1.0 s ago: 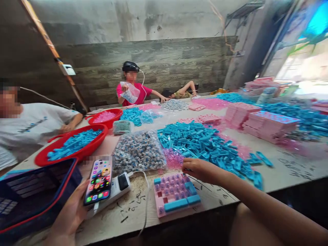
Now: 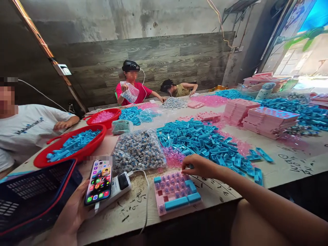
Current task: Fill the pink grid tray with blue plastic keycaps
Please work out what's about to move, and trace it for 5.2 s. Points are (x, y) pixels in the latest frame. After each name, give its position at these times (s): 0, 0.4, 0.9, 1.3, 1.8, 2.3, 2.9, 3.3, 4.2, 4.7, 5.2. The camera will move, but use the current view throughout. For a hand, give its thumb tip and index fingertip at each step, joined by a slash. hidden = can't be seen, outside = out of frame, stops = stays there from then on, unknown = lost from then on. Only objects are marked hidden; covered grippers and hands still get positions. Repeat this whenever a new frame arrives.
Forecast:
left hand: (95, 181)/(97, 172) (98, 188)/(98, 172) (97, 182)/(99, 170) (95, 182)/(98, 170) (95, 182)/(96, 171) (95, 182)/(95, 172) (94, 183)/(97, 173) (94, 183)/(95, 172) (98, 180)/(100, 170) (96, 183)/(99, 172) unknown

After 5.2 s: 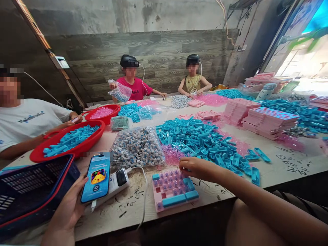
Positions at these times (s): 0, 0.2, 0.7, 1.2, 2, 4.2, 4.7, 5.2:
smartphone: (97, 177) (97, 177) (96, 178) (97, 178) (97, 184) (102, 188) stops
small blue keycap: (186, 169) (185, 168) (187, 167) (188, 165) (193, 158) (194, 154) hidden hidden
right hand: (183, 170)/(183, 173) (182, 170)/(183, 173) (182, 171)/(180, 173) (183, 171)/(183, 173) (184, 161)/(184, 164) (191, 157)/(190, 154) (188, 157)/(185, 154) (189, 156)/(186, 152)

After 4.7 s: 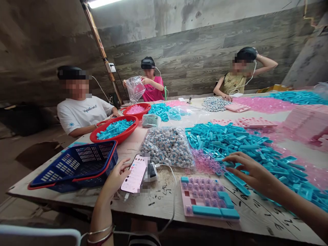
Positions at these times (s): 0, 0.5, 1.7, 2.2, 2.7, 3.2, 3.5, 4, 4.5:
left hand: (133, 171)/(131, 160) (130, 168)/(130, 160) (133, 170)/(132, 162) (130, 173)/(131, 162) (134, 175)/(132, 163) (128, 176)/(132, 164) (130, 176)/(133, 164) (129, 174)/(132, 164) (129, 171)/(133, 163)
right hand: (227, 167)/(222, 163) (229, 166)/(224, 161) (228, 174)/(222, 170) (229, 175)/(223, 172) stops

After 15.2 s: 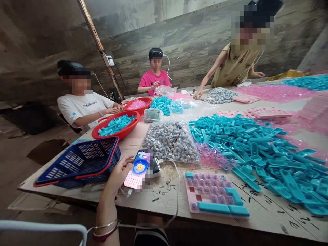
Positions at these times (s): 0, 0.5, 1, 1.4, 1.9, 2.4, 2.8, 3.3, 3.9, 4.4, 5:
smartphone: (138, 169) (141, 168) (136, 165) (135, 174) (135, 175) (135, 177) stops
left hand: (135, 164)/(134, 157) (148, 178)/(137, 151) (145, 178)/(129, 150) (137, 173)/(131, 154) (135, 173)/(135, 157) (132, 173)/(135, 159) (136, 174)/(136, 160) (130, 167)/(135, 161) (131, 169)/(136, 161) stops

